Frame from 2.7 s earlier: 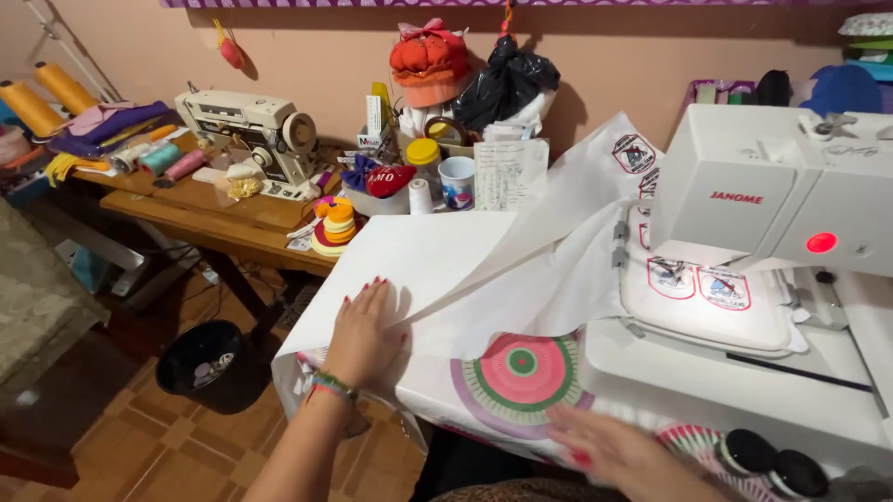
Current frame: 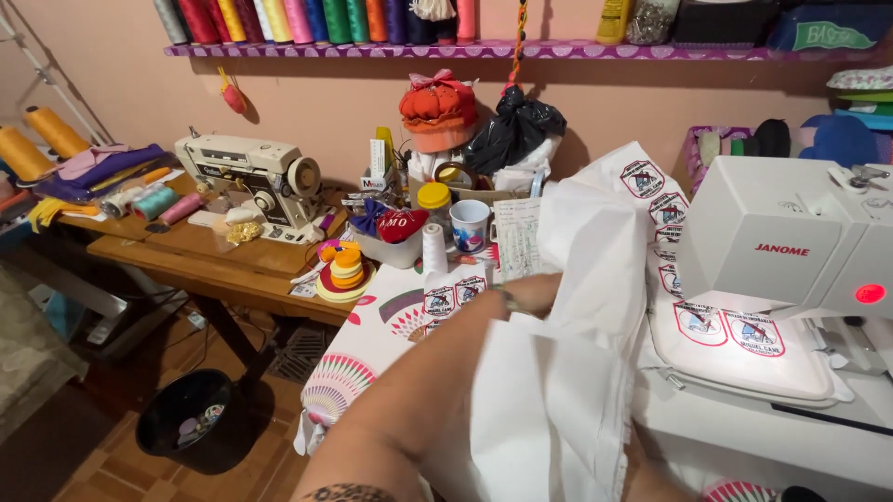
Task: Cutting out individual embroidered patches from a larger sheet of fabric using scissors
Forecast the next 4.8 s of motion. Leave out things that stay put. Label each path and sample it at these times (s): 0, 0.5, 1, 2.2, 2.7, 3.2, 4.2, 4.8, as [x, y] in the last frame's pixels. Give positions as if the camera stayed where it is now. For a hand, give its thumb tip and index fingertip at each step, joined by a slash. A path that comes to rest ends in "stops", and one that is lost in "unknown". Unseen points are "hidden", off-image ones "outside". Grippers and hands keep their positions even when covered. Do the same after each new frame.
large white embroidered fabric: [579, 328] [590, 343] [602, 323] [614, 330] [617, 335] [622, 347] [614, 299] [615, 289]
left hand: [563, 264]/[583, 285] [585, 274]/[586, 271] [559, 247]/[555, 254] [591, 336]/[576, 342] [598, 384]/[554, 297] [576, 346]/[556, 298] [565, 336]/[561, 295] [564, 337]/[570, 320]

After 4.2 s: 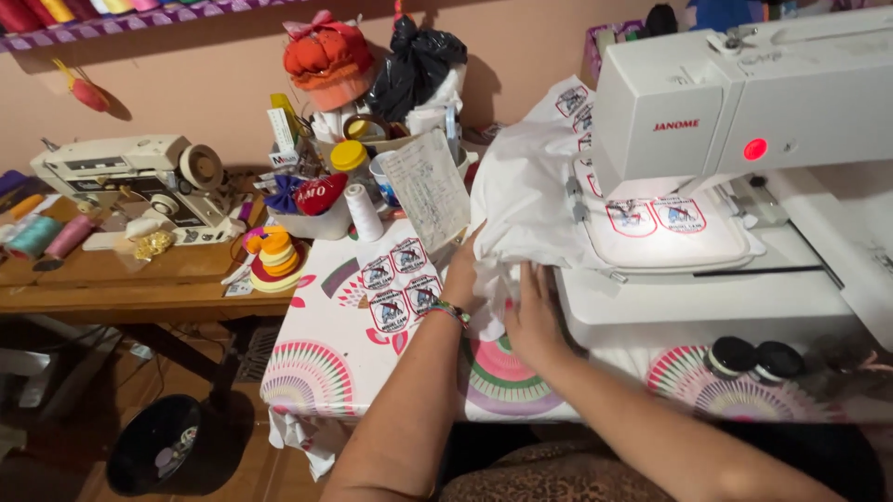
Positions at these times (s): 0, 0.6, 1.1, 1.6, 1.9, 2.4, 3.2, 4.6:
small fabric piece with four patches: [400, 284] [400, 284] [400, 284] [339, 301] [315, 306] [314, 313] [314, 313] [395, 302]
gold-handled scissors: [443, 252] [443, 252] [443, 252] [443, 252] [443, 252] [426, 301] [389, 333] [589, 386]
thin pink pen-like tool: hidden [416, 249] [416, 249] [416, 249] [416, 249] [394, 295] [333, 290] [342, 287]
left hand: [501, 260]/[490, 221] [500, 261]/[504, 244] [500, 320]/[498, 310] [394, 343]/[386, 311] [354, 324]/[363, 308] [411, 303]/[398, 291] [339, 311]/[332, 313] [392, 311]/[339, 309]
right hand: [511, 308]/[524, 256] [488, 312]/[472, 281] [482, 234]/[481, 227] [452, 279]/[439, 274] [447, 312]/[430, 306] [456, 312]/[436, 299] [420, 353]/[409, 349] [604, 449]/[577, 444]

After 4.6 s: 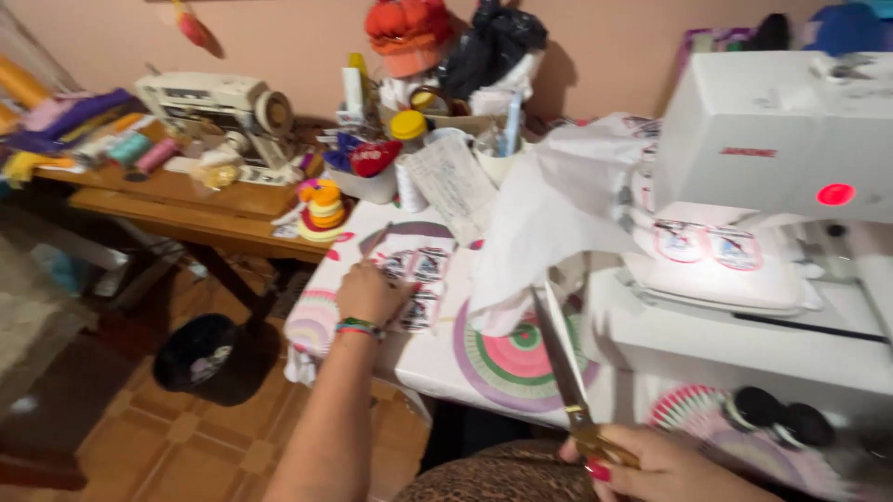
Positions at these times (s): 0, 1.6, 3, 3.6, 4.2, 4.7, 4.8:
small fabric piece with four patches: [413, 279] [609, 194] [542, 264] [487, 314] [518, 344] [498, 341] [497, 341]
gold-handled scissors: [576, 404] [725, 421] [666, 404] [610, 404] [619, 417] stops
left hand: [419, 285]/[370, 272] [546, 240]/[548, 249] [459, 277]/[454, 262] [498, 322]/[504, 293] [537, 345]/[530, 303] [529, 344]/[521, 305] [529, 344]/[521, 305]
right hand: [592, 468]/[567, 456] outside/[671, 455] [672, 444]/[652, 444] [646, 441]/[633, 438] [645, 491]/[639, 442] stops

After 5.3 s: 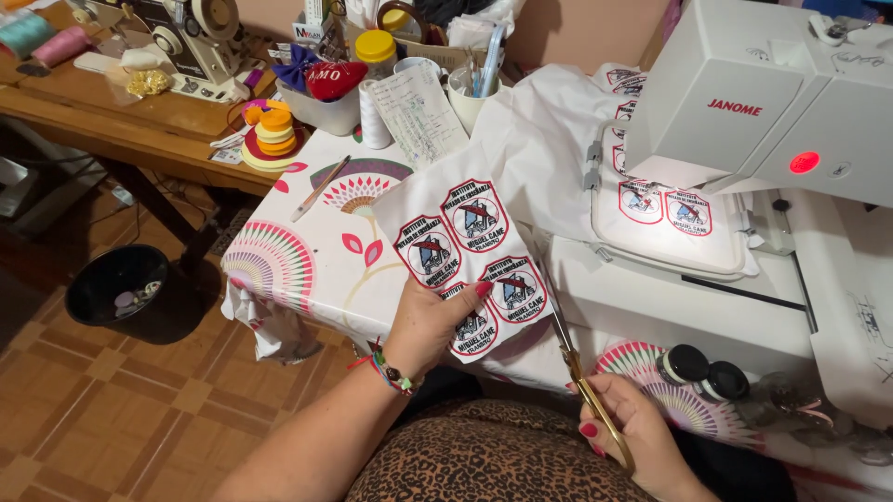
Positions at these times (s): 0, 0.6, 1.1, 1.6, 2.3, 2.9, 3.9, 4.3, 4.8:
small fabric piece with four patches: [466, 261] [466, 261] [476, 271] [479, 275] [487, 279] [502, 290] [492, 284] [493, 284] [502, 292]
left hand: [488, 285]/[479, 244] [484, 285]/[479, 251] [494, 296]/[496, 265] [499, 299]/[500, 267] [502, 303]/[504, 269] [503, 302]/[508, 280] [498, 298]/[488, 259] [500, 301]/[496, 266] [508, 307]/[500, 268]

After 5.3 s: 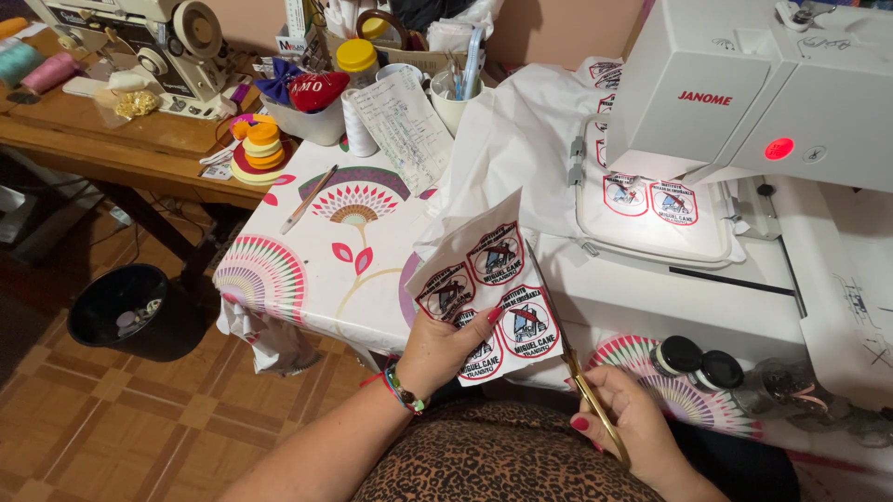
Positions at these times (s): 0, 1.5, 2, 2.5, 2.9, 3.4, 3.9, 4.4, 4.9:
small fabric piece with four patches: [488, 294] [509, 338] [510, 340] [513, 341] [512, 340] [511, 344] [517, 351] stops
left hand: [497, 310]/[492, 275] [498, 298]/[493, 297] [499, 302]/[492, 306] [502, 304]/[496, 310] [500, 305]/[496, 308] [502, 309]/[494, 314] [509, 318]/[500, 324] [512, 324]/[497, 330] [516, 324]/[512, 318]

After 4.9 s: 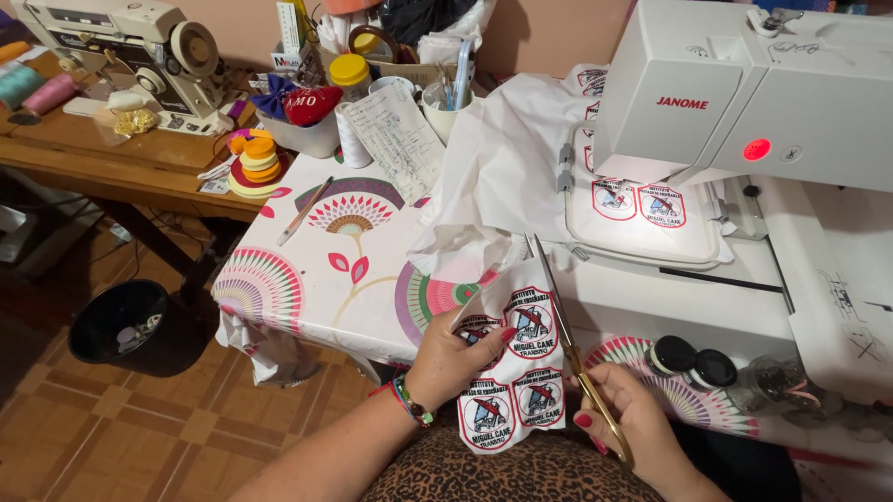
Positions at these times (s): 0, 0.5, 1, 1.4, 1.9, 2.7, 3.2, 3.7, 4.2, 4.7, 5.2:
small fabric piece with four patches: [508, 361] [483, 336] [489, 367] [487, 382] [500, 390] [487, 383] [488, 389] stops
gold-handled scissors: [573, 358] [574, 375] [569, 383] [567, 387] [565, 383] [573, 394] [575, 392] [576, 394] [569, 386] [564, 382] [562, 380]
left hand: [509, 329]/[506, 323] [481, 313]/[470, 314] [502, 322]/[501, 311] [508, 337]/[504, 329] [522, 342]/[521, 334] [511, 330]/[514, 317] [516, 345]/[519, 331] [519, 349]/[521, 328] [518, 343]/[519, 325] [520, 345]/[525, 320] [521, 341]/[522, 317]
right hand: [575, 416]/[576, 387] [577, 435]/[581, 406] [579, 434]/[576, 414] [580, 438]/[571, 416] [585, 418]/[579, 406] [590, 448]/[578, 425] [596, 441]/[584, 418] [602, 426]/[588, 419] [592, 448]/[585, 422] [581, 445]/[575, 418] [578, 445]/[565, 410]

